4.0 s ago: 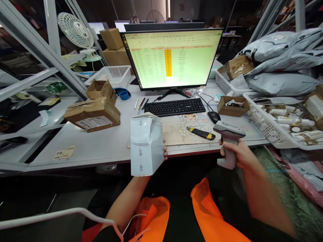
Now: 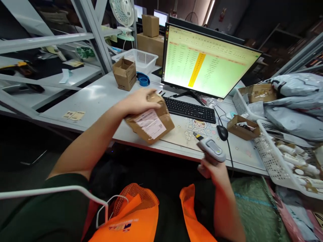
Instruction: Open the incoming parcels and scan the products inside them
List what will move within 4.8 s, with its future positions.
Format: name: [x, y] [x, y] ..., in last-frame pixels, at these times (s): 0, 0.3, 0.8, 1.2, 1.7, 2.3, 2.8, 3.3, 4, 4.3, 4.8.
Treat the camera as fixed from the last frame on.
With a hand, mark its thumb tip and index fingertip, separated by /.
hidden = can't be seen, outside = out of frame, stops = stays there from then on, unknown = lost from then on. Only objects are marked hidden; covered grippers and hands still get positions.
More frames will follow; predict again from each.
gray barcode scanner: [211, 153] [246, 149] [245, 153] stops
taped cardboard parcel with shipping label: [150, 121] [132, 114] [131, 112] [129, 110] [128, 114] [126, 114] [124, 113] [131, 120] [128, 116] [130, 118] [133, 115]
black and yellow utility knife: [199, 136] [199, 136] [199, 136] [201, 138] [163, 132] [159, 119] [187, 125] [154, 142] [154, 131] [184, 115] [146, 136]
left hand: [160, 107]/[156, 90] [117, 116]/[110, 96] unknown
right hand: [201, 160]/[204, 154] [244, 151]/[248, 155] [199, 118]/[201, 115] [198, 132]/[202, 127] [171, 141]/[168, 132] [169, 125]/[167, 119] [192, 133]/[193, 127] [163, 150]/[159, 140] [161, 137]/[157, 130] [186, 122]/[187, 116] [156, 146]/[153, 136]

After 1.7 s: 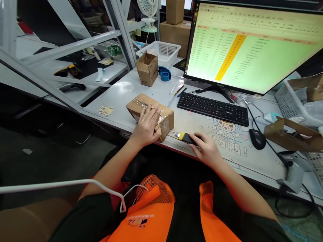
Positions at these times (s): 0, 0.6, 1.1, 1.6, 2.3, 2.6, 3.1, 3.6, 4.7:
taped cardboard parcel with shipping label: [150, 116] [149, 115] [148, 115] [152, 119] [151, 116] [154, 119] [159, 117] [159, 116] [173, 131]
black and yellow utility knife: [187, 138] [182, 121] [216, 131] [177, 150] [177, 136] [214, 118] [170, 142] [203, 138] [201, 139]
left hand: [158, 128]/[161, 109] [157, 130]/[162, 111] [142, 130]/[135, 115] [120, 105]/[131, 104] [164, 133]/[159, 120] [155, 136]/[154, 124] [155, 136]/[159, 120] [140, 125]/[148, 118] [163, 133]/[158, 114]
right hand: [193, 144]/[190, 135] [191, 126]/[189, 119] [218, 138]/[219, 130] [184, 154]/[180, 144] [182, 139]/[179, 131] [212, 123]/[213, 116] [176, 148]/[174, 138] [208, 142]/[210, 132] [205, 143]/[204, 133]

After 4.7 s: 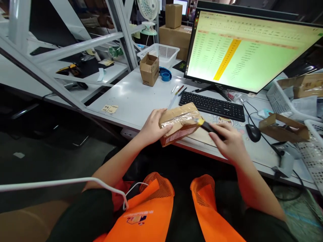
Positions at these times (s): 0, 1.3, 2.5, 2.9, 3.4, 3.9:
taped cardboard parcel with shipping label: [179, 124] [181, 124] [178, 127] [183, 127] [184, 125] [188, 127]
black and yellow utility knife: [207, 127] [214, 120] [228, 141] stops
light blue and white product box: hidden hidden [182, 119] [187, 124] [190, 123] [190, 124]
left hand: [171, 125]/[165, 109] [174, 131]/[167, 110] [177, 108]/[176, 113] [179, 104]/[175, 106] [186, 137]/[182, 129] [170, 128]/[170, 128]
right hand: [210, 133]/[208, 124] [215, 123]/[214, 117] [194, 122]/[192, 115] [197, 136]/[202, 137] [198, 121]/[205, 116] unknown

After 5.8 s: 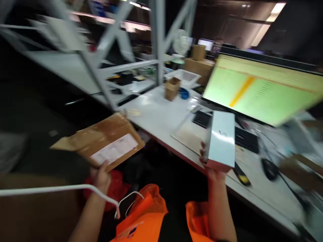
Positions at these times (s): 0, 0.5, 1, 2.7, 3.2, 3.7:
gray barcode scanner: [313, 210] hidden hidden [313, 214] [318, 206] [318, 206]
light blue and white product box: [221, 141] hidden hidden [153, 148] [146, 145] [158, 148]

